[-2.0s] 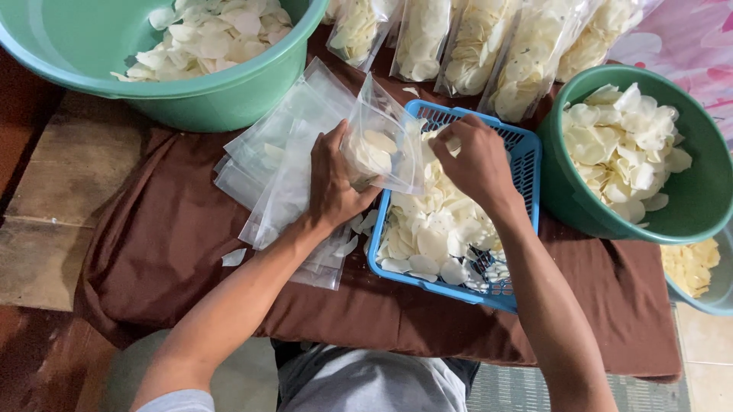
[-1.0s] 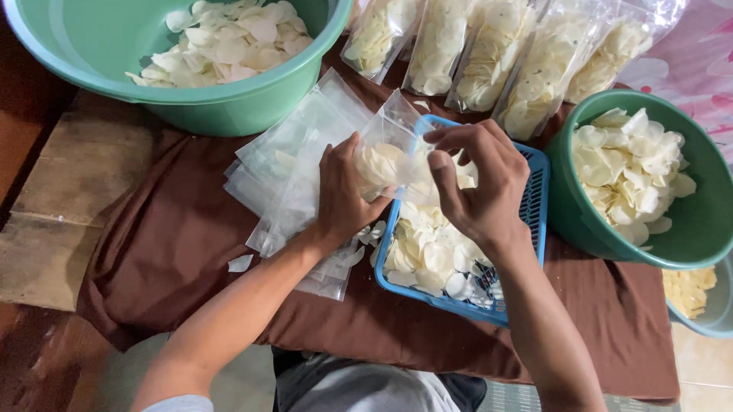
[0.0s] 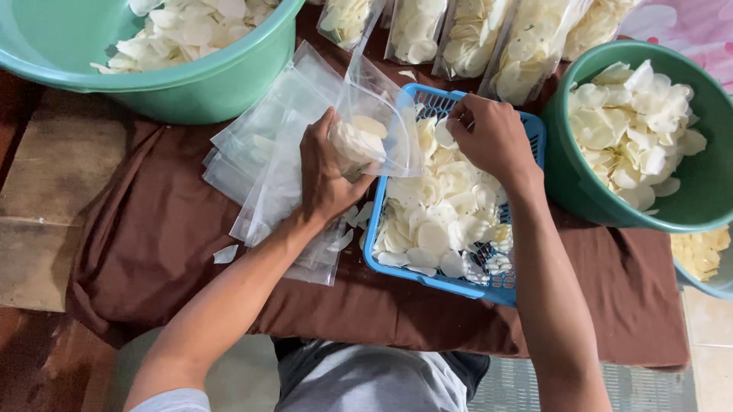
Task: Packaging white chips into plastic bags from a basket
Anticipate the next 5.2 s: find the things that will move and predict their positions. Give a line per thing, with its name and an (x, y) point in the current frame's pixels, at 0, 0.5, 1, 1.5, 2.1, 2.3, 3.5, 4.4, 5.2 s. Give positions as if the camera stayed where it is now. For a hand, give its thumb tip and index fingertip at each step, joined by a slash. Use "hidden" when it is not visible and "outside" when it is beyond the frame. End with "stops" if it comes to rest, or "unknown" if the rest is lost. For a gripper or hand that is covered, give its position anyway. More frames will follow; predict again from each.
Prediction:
white chip: hidden hidden (462, 94) (428, 120) (417, 114) hidden hidden hidden hidden
small bunch of white chips: hidden hidden hidden hidden hidden hidden (447, 135) (475, 93) hidden
right hand: (456, 127)/(452, 119) (428, 168)/(429, 152) (482, 86)/(492, 84) (442, 116)/(441, 119) (438, 108)/(437, 109) (435, 112)/(421, 103) (445, 141)/(450, 136) (488, 85)/(500, 99) (449, 92)/(445, 86)

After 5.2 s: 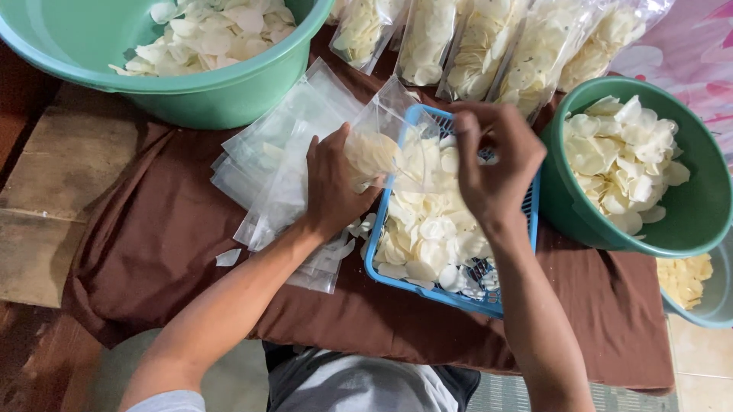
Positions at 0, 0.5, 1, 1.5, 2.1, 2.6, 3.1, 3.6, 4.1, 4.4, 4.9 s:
clear plastic bag with chips: (387, 143) (386, 137) (386, 137) (388, 141) (389, 144) (390, 144) (392, 147) (341, 126) (377, 136) stops
small bunch of white chips: hidden hidden (451, 155) (450, 122) (435, 132) (441, 142) (457, 132) hidden hidden hidden hidden
left hand: (380, 178)/(348, 125) (383, 172)/(346, 122) (385, 172)/(346, 122) (386, 176)/(349, 123) (384, 178)/(350, 126) (383, 179)/(351, 127) (383, 179)/(353, 127) (376, 165)/(323, 120) (389, 177)/(345, 119) stops
right hand: (459, 108)/(455, 103) (449, 169)/(460, 152) (455, 153)/(456, 146) (463, 118)/(464, 111) (451, 127)/(445, 118) (454, 129)/(456, 133) (466, 115)/(480, 111) (500, 96)/(490, 94) (467, 189)/(466, 175) (454, 144)/(459, 143) (466, 139)/(460, 133)

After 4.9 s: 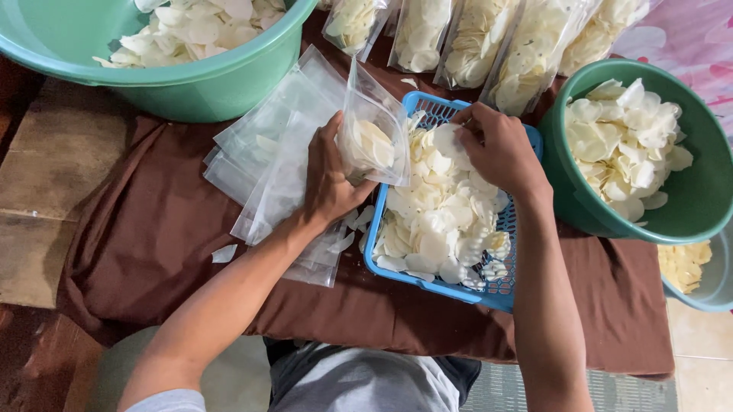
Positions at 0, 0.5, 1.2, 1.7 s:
small bunch of white chips: (449, 140) (448, 139) (478, 95) (429, 116)
right hand: (463, 130)/(457, 123) (450, 162)/(454, 150) (484, 98)/(494, 101) (442, 128)/(437, 104)

